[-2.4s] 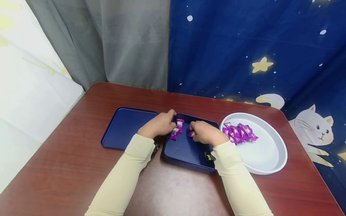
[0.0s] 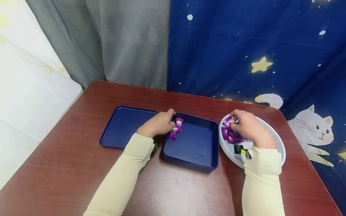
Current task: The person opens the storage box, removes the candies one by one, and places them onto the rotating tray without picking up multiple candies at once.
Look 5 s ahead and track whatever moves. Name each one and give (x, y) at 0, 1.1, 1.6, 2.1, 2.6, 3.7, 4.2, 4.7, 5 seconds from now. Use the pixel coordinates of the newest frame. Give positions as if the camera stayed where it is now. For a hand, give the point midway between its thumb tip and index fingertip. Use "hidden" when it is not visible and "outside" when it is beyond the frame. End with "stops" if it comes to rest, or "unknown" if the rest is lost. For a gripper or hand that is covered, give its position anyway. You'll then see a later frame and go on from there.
purple wrapped candy: (230, 122) (237, 128) (237, 127) (238, 127) hidden hidden hidden hidden hidden
purple wrapped candy: (174, 133) (174, 133) (174, 133) (174, 133) (174, 133) (174, 133) (174, 133) (172, 133) (180, 138)
right hand: (228, 122) (234, 128) (234, 129) (235, 129) (233, 127) (197, 128) (179, 131) (173, 138) (176, 138)

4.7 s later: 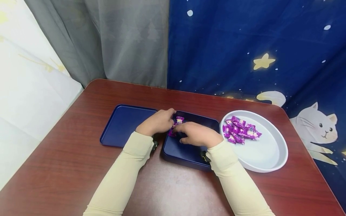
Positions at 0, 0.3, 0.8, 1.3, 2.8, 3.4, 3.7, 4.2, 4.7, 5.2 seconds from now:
purple wrapped candy: (172, 131) (180, 137) (187, 142) (190, 140) (190, 137) (194, 133) (197, 130) (208, 125) (221, 122) (234, 122)
right hand: (174, 137) (176, 137) (186, 140) (185, 138) (188, 139) (192, 134) (195, 131) (205, 126) (219, 122) (232, 122)

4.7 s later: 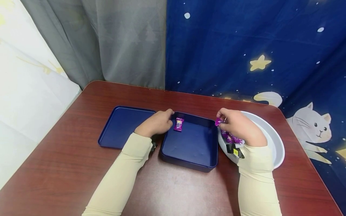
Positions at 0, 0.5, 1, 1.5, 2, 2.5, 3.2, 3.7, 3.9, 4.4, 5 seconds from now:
purple wrapped candy: (219, 122) (232, 122) (239, 124) (239, 126) hidden hidden hidden hidden hidden hidden hidden
right hand: (217, 122) (229, 122) (237, 124) (237, 127) (236, 122) (235, 119) (216, 117) (189, 123) (182, 127) (176, 129) (181, 131)

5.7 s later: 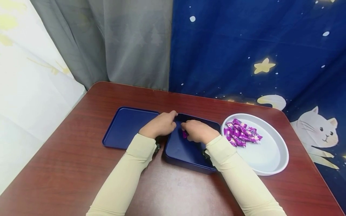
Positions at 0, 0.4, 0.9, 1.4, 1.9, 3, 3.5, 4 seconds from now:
purple wrapped candy: (185, 134) (187, 135) (197, 129) (217, 125) (237, 123) (243, 127) hidden hidden
right hand: (184, 135) (185, 136) (194, 131) (214, 125) (236, 126) (238, 131) (237, 130) (236, 129)

